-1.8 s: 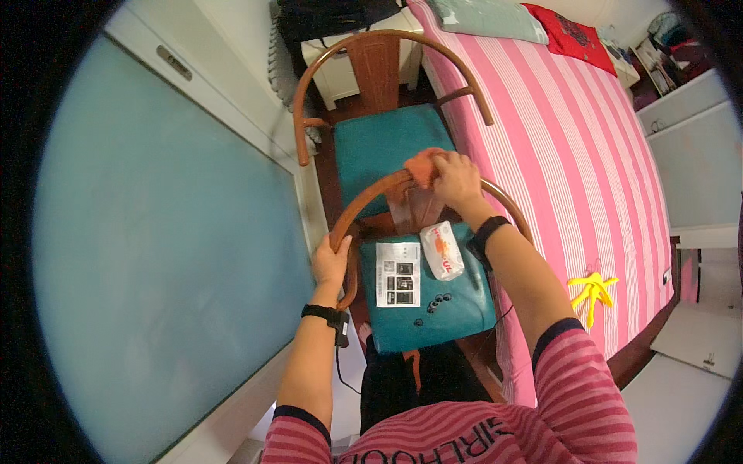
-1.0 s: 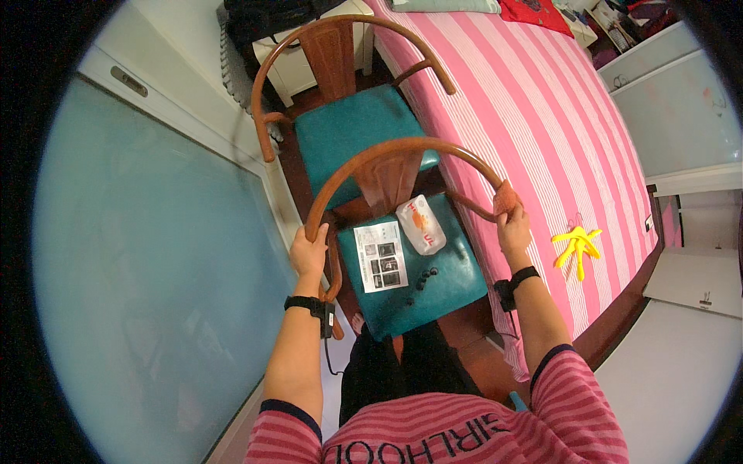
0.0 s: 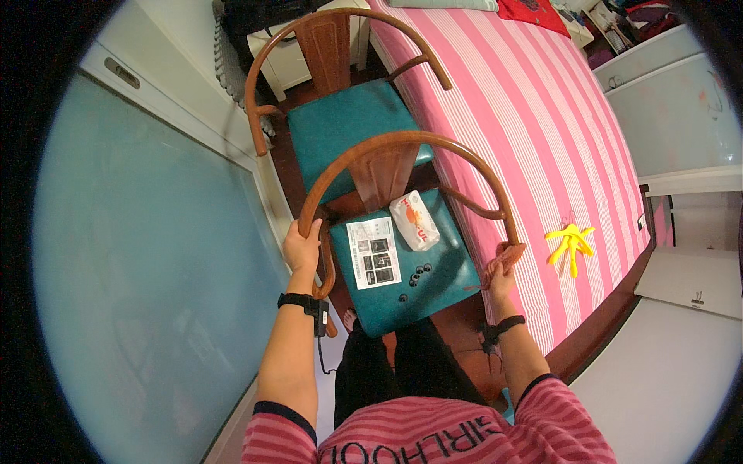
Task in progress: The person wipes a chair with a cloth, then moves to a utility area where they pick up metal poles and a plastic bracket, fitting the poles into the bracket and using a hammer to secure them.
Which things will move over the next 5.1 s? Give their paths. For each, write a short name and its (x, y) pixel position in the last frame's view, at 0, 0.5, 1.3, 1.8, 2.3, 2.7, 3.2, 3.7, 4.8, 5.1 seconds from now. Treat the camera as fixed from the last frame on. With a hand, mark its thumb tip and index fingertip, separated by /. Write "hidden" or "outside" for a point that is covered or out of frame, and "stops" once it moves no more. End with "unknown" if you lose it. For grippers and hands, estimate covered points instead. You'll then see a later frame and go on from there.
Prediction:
wooden chair with teal seat: (401, 234) (408, 228) (406, 223) (401, 226) (395, 218) (392, 213) (392, 210) (390, 210) (392, 221) (386, 225)
orange cloth: (509, 256) (493, 216) (452, 220) (461, 197) (441, 191) (437, 191) (432, 191) (427, 191) (414, 182) (411, 172)
left hand: (318, 220)/(308, 222) (324, 215)/(316, 220) (312, 223)/(306, 230) (316, 224)/(305, 230) (311, 233)/(301, 238) (306, 244)/(296, 247) (307, 241)/(296, 243) (321, 227)/(307, 230) stops
right hand: (500, 262)/(502, 256) (492, 205)/(491, 206) (455, 209)/(455, 209) (474, 207)/(472, 198) (439, 188)/(447, 193) (429, 180)/(434, 181) (423, 180)/(425, 184) (416, 176)/(414, 179) (410, 187)/(410, 184) (409, 180)/(426, 163)

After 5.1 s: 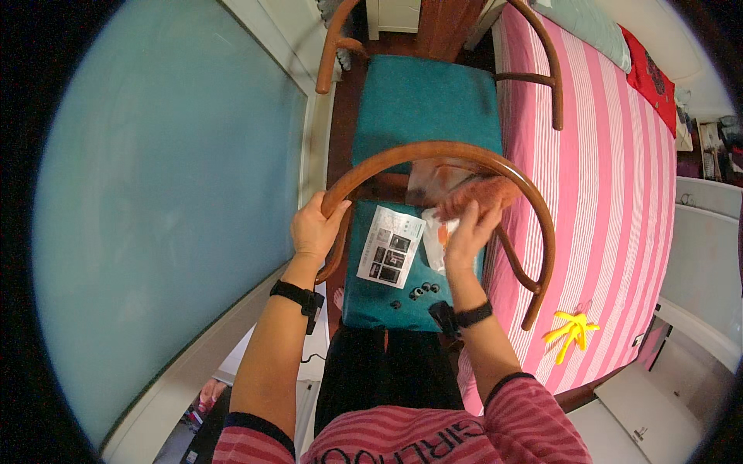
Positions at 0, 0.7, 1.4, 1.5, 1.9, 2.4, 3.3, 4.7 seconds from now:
wooden chair with teal seat: (423, 238) (423, 239) (438, 237) (436, 236) (438, 238) (433, 236) (428, 237) (431, 243)
orange cloth: (478, 196) (440, 189) (425, 202) (422, 202) (398, 210) (429, 169) (486, 200) (434, 309)
white and orange plastic packet: (438, 240) (438, 240) (438, 240) (438, 240) (438, 240) (438, 240) (438, 240) (445, 267)
left hand: (347, 201)/(332, 199) (344, 202)/(327, 199) (369, 202)/(353, 196) (369, 203)/(353, 198) (372, 204)/(355, 203) (370, 201)/(354, 196) (363, 199)/(347, 200) (369, 219)/(356, 191)
right hand: (473, 204)/(498, 196) (435, 201)/(441, 193) (432, 188)/(429, 191) (429, 189)/(426, 191) (420, 221)/(420, 211) (416, 199)/(419, 190) (494, 199)/(494, 183) (452, 300)/(453, 298)

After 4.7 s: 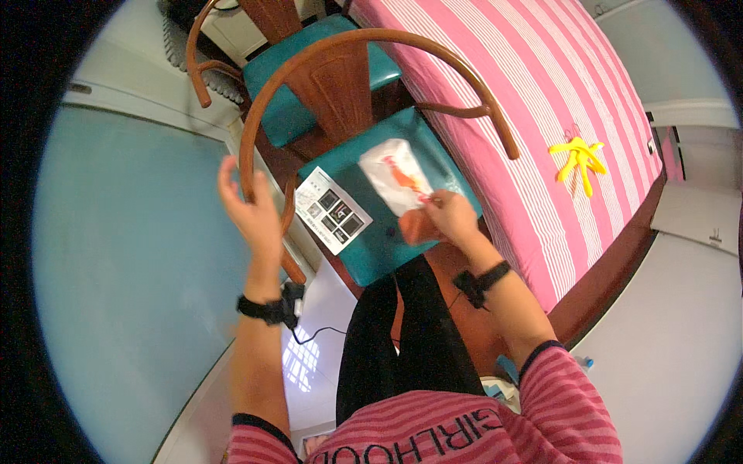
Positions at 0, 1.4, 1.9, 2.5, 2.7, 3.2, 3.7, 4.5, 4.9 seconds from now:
orange cloth: (419, 225) (476, 279) (473, 281) (484, 277) (497, 277) (500, 280) (475, 234) (388, 193) (342, 150)
printed instruction sheet: (331, 210) (331, 210) (331, 210) (331, 210) (331, 210) (331, 210) (320, 207) (318, 244) (324, 252)
white and orange plastic packet: (396, 176) (560, 201) stops
bunch of small black plastic caps: (391, 233) (402, 194) (401, 188) (449, 187) (499, 175) (530, 152) stops
left hand: (260, 172)/(232, 158) (418, 201)/(411, 186) (409, 185)/(400, 182) (440, 167)/(450, 177) (494, 157)/(499, 167) (512, 164)/(505, 169) (338, 216)/(298, 231) (321, 262)/(314, 260) (317, 270)/(313, 265)
right hand: (428, 202)/(431, 201) (490, 265)/(488, 260) (486, 266)/(484, 263) (498, 263)/(495, 259) (511, 266)/(507, 264) (514, 270)/(510, 268) (495, 228)/(489, 226) (402, 195)/(402, 190) (364, 157)/(357, 143)

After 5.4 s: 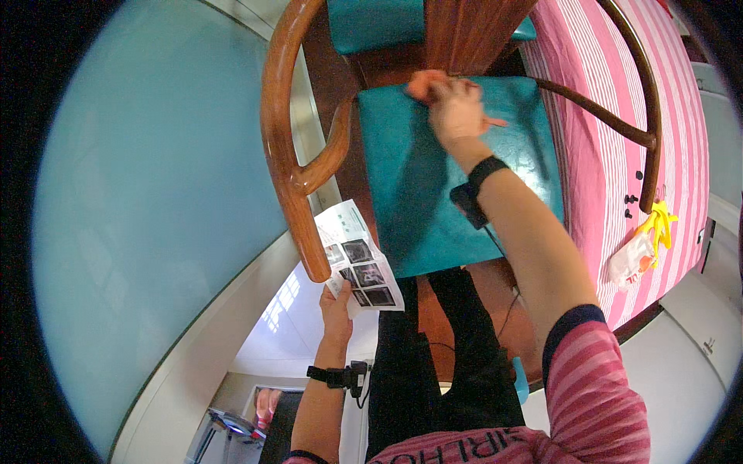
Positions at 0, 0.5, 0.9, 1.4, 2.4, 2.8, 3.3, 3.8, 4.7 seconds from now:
wooden chair with teal seat: (459, 145) (459, 145) (459, 145) (459, 145) (391, 177) (378, 174) (396, 212) (399, 213) (399, 237)
orange cloth: (427, 86) (394, 122) (496, 80) (398, 273) (520, 225) (516, 222) (529, 278) (490, 324) (237, 376)
printed instruction sheet: (355, 258) (358, 264) (362, 253) (342, 264) (426, 289) stops
left hand: (346, 281)/(342, 272) (348, 283)/(347, 271) (346, 279)/(347, 269) (335, 283)/(338, 273) (349, 266)/(316, 257) (333, 283)/(320, 274) (360, 320)/(346, 312) (348, 342)/(341, 328) (223, 402)/(254, 360)
right hand: (449, 101)/(442, 84) (410, 127)/(390, 120) (502, 105)/(510, 89) (411, 271)/(399, 265) (516, 247)/(529, 227) (512, 243)/(524, 224) (521, 292)/(536, 274) (481, 343)/(492, 329) (267, 394)/(247, 378)

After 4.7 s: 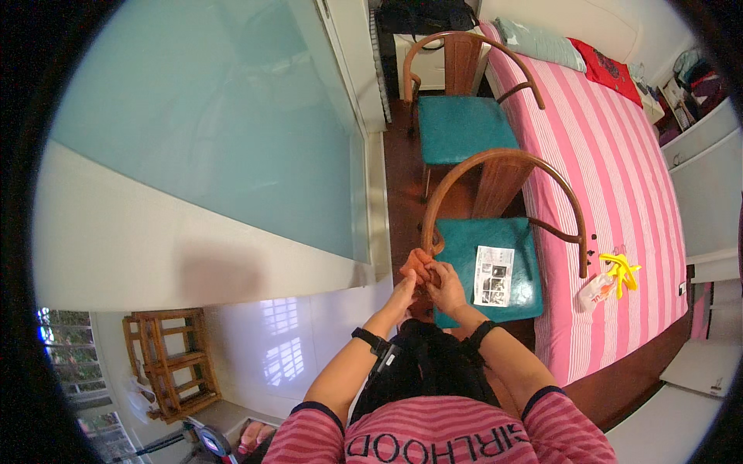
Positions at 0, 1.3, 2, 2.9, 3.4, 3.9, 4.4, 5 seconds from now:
orange cloth: (418, 267) (447, 292) (418, 303) (435, 331) (476, 316) (491, 289) (503, 276) (481, 296)
left hand: (414, 269)/(417, 272) (405, 272)/(396, 265) (383, 330)/(382, 323) (377, 347)/(380, 338) (388, 350)/(387, 341) (390, 361)/(388, 353) (385, 364)/(384, 357) (271, 362)/(272, 352)
right hand: (429, 284)/(431, 265) (447, 290)/(448, 271) (434, 299)/(423, 288) (449, 318)/(451, 316) (476, 299)/(479, 290) (481, 280)/(488, 266) (495, 275)/(505, 262) (374, 333)/(373, 326)

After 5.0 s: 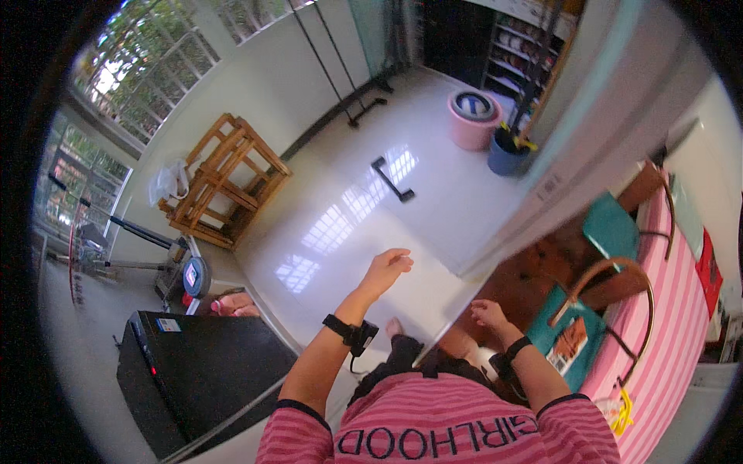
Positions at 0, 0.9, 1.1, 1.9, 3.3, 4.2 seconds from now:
left hand: (407, 258)/(408, 252) (353, 91)/(355, 91) (377, 64)/(379, 64) (449, 4)/(453, 4) outside (330, 15)/(329, 16)
right hand: (473, 309)/(472, 303) (422, 115)/(425, 109) (446, 86)/(450, 82) (543, 15)/(550, 14) outside outside

